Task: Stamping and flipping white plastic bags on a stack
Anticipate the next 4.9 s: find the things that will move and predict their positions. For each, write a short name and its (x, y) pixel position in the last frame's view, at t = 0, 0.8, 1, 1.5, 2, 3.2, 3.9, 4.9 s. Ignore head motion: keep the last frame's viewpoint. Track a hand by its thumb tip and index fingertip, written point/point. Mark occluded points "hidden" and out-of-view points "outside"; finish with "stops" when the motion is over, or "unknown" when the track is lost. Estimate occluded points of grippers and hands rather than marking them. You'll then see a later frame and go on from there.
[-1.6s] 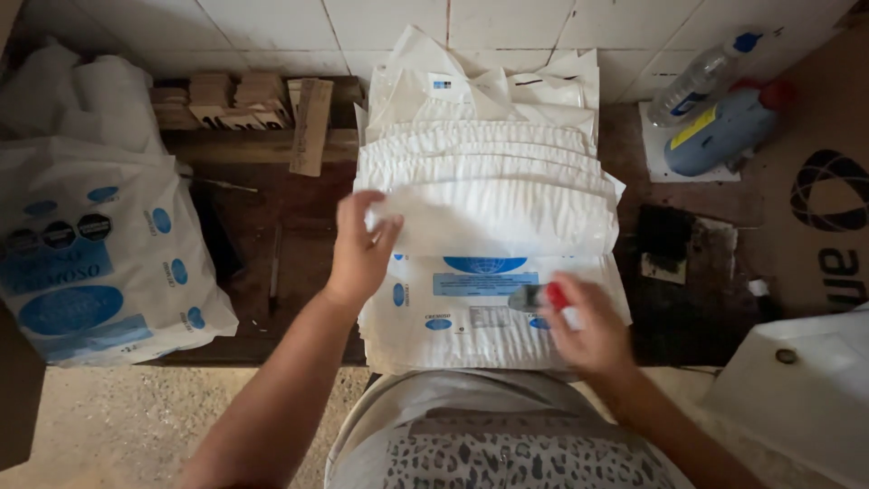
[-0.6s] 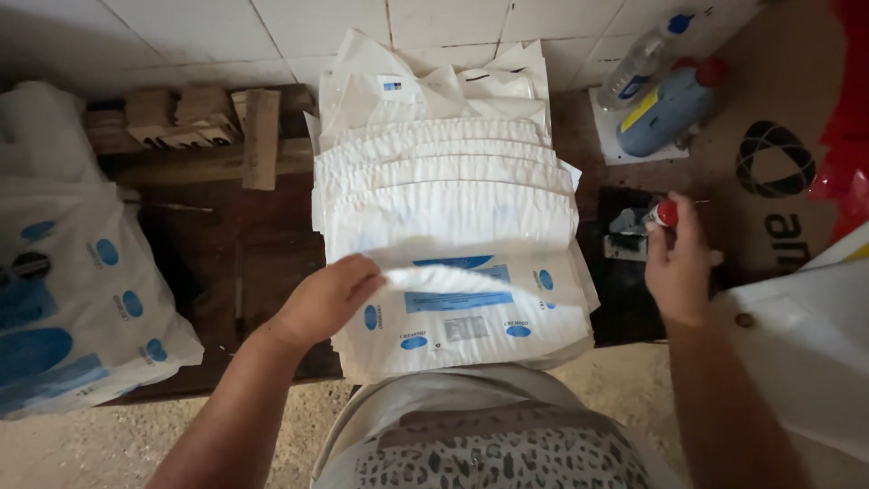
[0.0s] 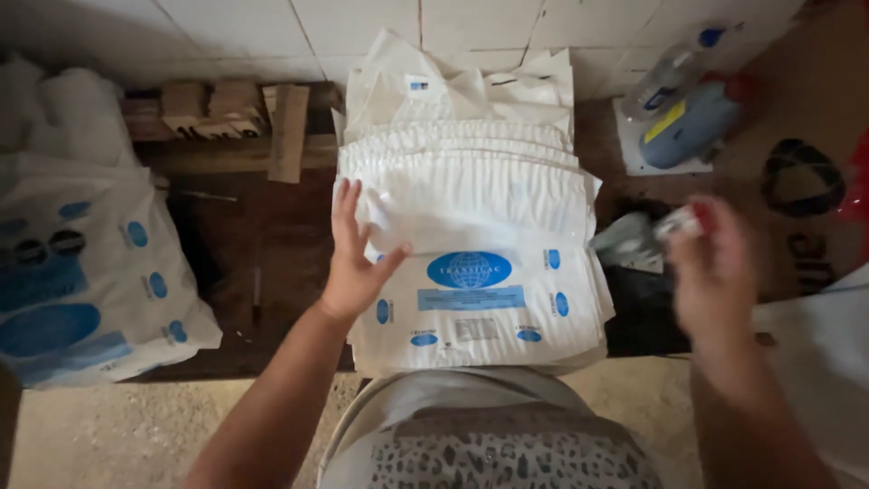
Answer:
red-handled date stamp: (652, 234) (626, 276) (622, 303) (517, 282) (673, 214) (612, 243) (593, 265) (684, 221)
white plastic bag with blue print: (472, 299) (473, 307) (470, 286) (473, 216) (470, 209) hidden hidden hidden
white plastic bag with blue print: hidden hidden (467, 325) (467, 325) (471, 301) (474, 225) (473, 225) hidden
white plastic bag with blue print: hidden hidden hidden hidden hidden (475, 300) (475, 301) (477, 230)
left hand: (406, 249)/(357, 185) (392, 317)/(398, 315) (391, 275)/(390, 267) (406, 237)/(364, 188) (393, 312)/(406, 299) (411, 299)/(406, 240) (403, 291)/(399, 290) (392, 328)/(401, 319)
right hand: (678, 234)/(694, 200) (648, 286)/(675, 251) (641, 323)/(669, 279) (517, 292)/(526, 263) (687, 220)/(708, 189) (640, 242)/(652, 212) (620, 273)/(642, 232) (700, 227)/(719, 196)

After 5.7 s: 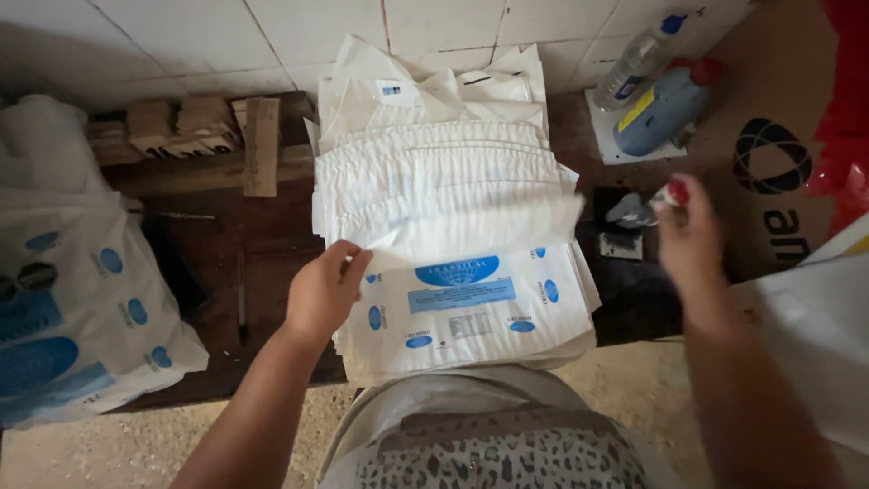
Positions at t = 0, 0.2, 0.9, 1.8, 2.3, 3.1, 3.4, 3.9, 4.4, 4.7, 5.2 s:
red-handled date stamp: (646, 205) (644, 210) (573, 253) (638, 222) (661, 207) (540, 248) (595, 255) (511, 279) (659, 209) (634, 215) (656, 186)
white plastic bag with blue print: (464, 234) (459, 214) (454, 216) (454, 216) (454, 216) hidden hidden hidden hidden hidden hidden
white plastic bag with blue print: (464, 306) (464, 306) (464, 306) (464, 304) (461, 299) (447, 215) (447, 215) hidden hidden hidden hidden
white plastic bag with blue print: hidden hidden hidden hidden hidden (451, 310) (442, 289) (437, 235) (450, 223) stops
white plastic bag with blue print: hidden hidden hidden hidden hidden hidden (452, 318) (452, 318) (452, 318) (461, 301) (442, 236)
left hand: (365, 257)/(362, 266) (372, 265)/(349, 221) (378, 336)/(383, 333) (380, 357)/(389, 351) (384, 322)/(371, 323) (393, 323)/(394, 307) (389, 291)/(391, 282) (399, 274)/(391, 243) (375, 350)/(393, 322) (388, 303)/(380, 313) (367, 230)/(358, 251)
right hand: (661, 207)/(673, 180) (675, 210)/(690, 179) (591, 263)/(608, 225) (650, 229)/(664, 201) (684, 207)/(701, 177) (557, 245)/(570, 214) (619, 259)/(639, 221) (518, 282)/(521, 253) (673, 218)/(686, 181) (644, 222)/(659, 193) (679, 185)/(698, 154)

